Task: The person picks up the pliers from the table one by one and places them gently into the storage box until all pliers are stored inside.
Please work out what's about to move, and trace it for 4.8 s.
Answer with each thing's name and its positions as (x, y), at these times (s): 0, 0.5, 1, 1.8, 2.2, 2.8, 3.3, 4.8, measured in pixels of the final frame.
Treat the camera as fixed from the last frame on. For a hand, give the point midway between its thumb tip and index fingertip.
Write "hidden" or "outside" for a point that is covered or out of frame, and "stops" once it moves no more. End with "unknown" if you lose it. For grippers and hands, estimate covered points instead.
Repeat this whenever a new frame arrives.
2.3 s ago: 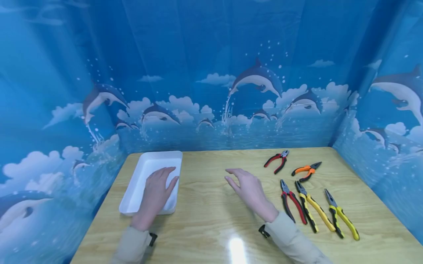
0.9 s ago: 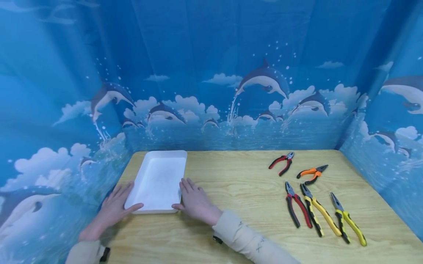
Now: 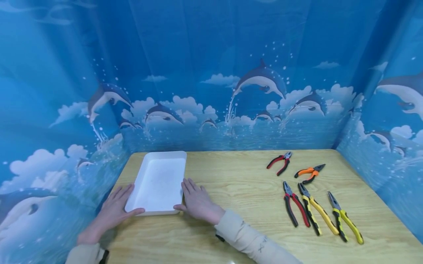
white plastic tray: (159, 183) (162, 183) (165, 182) (171, 182) (175, 182) (179, 182) (183, 182) (194, 183)
left hand: (137, 198) (141, 198) (144, 197) (152, 197) (155, 197) (160, 197) (163, 196) (173, 197)

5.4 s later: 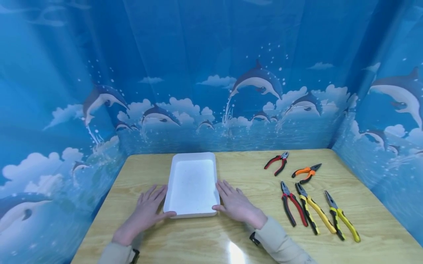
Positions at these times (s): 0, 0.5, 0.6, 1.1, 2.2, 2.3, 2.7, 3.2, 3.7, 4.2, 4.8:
white plastic tray: (192, 184) (197, 184) (198, 184) (201, 184) (214, 183) (216, 183) (220, 183) (225, 184) (227, 184) stops
left hand: (170, 200) (175, 199) (176, 199) (180, 199) (194, 197) (195, 197) (200, 198) (205, 199) (208, 199) (211, 198) (211, 197)
right hand: (214, 195) (218, 194) (219, 194) (222, 194) unknown

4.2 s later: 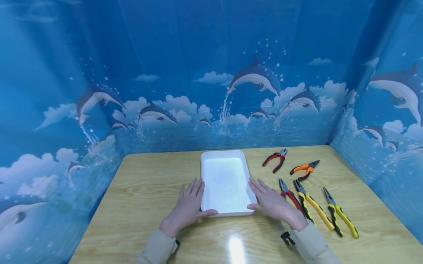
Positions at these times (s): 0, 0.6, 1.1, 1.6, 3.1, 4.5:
large red and black pliers: (288, 194) (288, 194) (288, 194) (288, 194) (285, 193) (279, 185)
right hand: (248, 194) (248, 193) (248, 195) (248, 191) (286, 202) (282, 192)

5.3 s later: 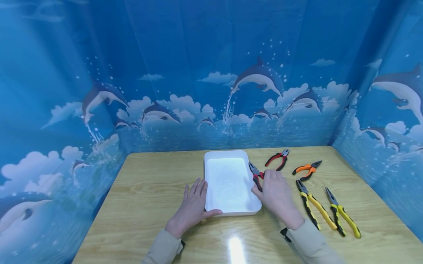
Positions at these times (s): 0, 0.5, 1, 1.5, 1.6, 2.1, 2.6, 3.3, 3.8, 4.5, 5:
large red and black pliers: (258, 177) (235, 179) (226, 188) (226, 188) (227, 188) (227, 189) (222, 190) (215, 190) stops
right hand: (260, 183) (237, 184) (228, 192) (228, 193) (228, 194) (230, 197) (230, 195) (219, 194) (218, 195) (221, 186) (233, 187)

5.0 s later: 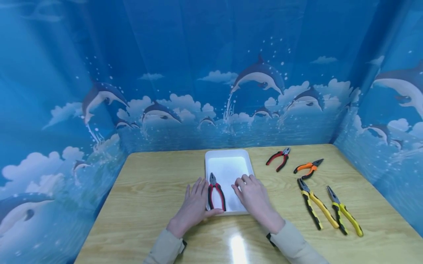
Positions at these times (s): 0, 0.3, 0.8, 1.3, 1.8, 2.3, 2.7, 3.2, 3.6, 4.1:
yellow and black combination pliers: (311, 199) (311, 199) (311, 199) (311, 199) (310, 198) (304, 196) (297, 195) (291, 194) (287, 192) (287, 193)
right hand: (234, 186) (248, 184) (292, 181) (313, 200) (311, 206) (306, 205) (299, 203) (292, 202) stops

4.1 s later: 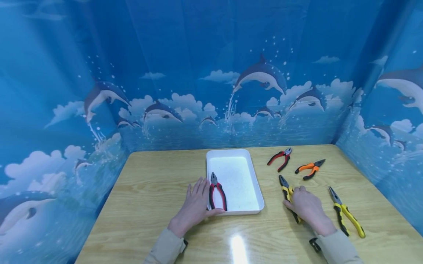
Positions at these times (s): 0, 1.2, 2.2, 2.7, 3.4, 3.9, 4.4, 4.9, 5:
yellow and black combination pliers: (289, 194) (284, 183) (258, 176) (239, 180) (235, 185) (236, 185) (233, 186) (229, 186) (229, 186)
right hand: (292, 201) (286, 188) (261, 179) (241, 186) (238, 192) (240, 194) (236, 196) (230, 194) (230, 194)

